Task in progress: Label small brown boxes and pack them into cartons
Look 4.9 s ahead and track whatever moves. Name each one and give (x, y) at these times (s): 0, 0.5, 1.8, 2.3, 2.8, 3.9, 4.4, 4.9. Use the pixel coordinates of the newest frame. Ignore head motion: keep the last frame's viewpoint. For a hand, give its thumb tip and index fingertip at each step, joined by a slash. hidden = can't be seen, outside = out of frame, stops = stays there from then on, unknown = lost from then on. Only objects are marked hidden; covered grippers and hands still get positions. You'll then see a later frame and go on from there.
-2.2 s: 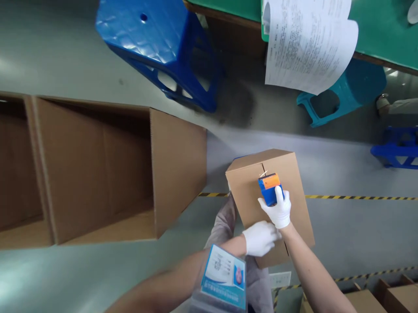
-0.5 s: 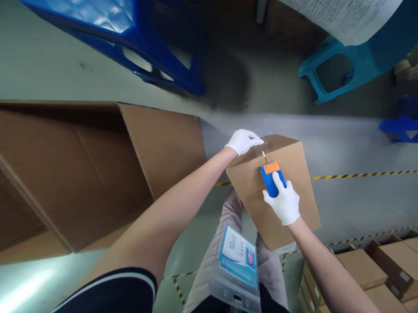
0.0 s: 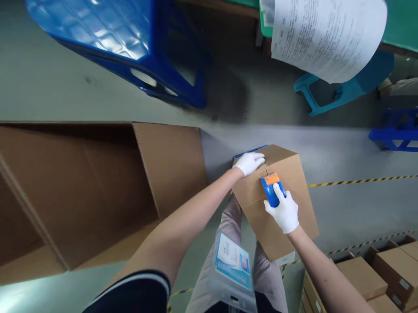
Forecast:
sealed brown cardboard carton: (276, 202) (276, 205) hidden (272, 203) (270, 203) (272, 208) (263, 201) (267, 201)
blue and orange tape dispenser with yellow roll: (273, 189) (274, 190) (308, 266) (341, 251) (332, 248) (273, 287) (332, 207) (317, 216)
left hand: (264, 162)/(263, 159) (283, 161)/(269, 159) unknown
right hand: (267, 201)/(275, 184) (267, 202)/(275, 184) (306, 266)/(305, 258) (344, 242)/(338, 244) (333, 238)/(329, 243) (277, 280)/(276, 270) (332, 198)/(328, 203) (316, 209)/(313, 209)

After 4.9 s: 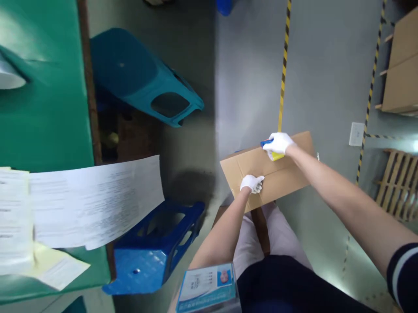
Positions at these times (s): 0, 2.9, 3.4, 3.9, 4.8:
blue and orange tape dispenser with yellow roll: (272, 150) (241, 226) (95, 150) (30, 132) (30, 132)
left hand: (266, 178)/(262, 187) (211, 220)/(220, 218) unknown
right hand: (265, 151)/(269, 148) (236, 233)/(240, 225) (67, 181)/(97, 179) (76, 153)/(109, 135) (219, 170)/(221, 162)

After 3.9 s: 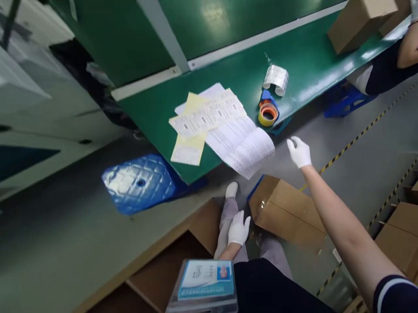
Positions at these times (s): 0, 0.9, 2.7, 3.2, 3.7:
right hand: (288, 142)/(289, 141) (275, 184)/(278, 180) (268, 254)/(266, 249) (301, 237)/(293, 232) (315, 245)/(310, 242)

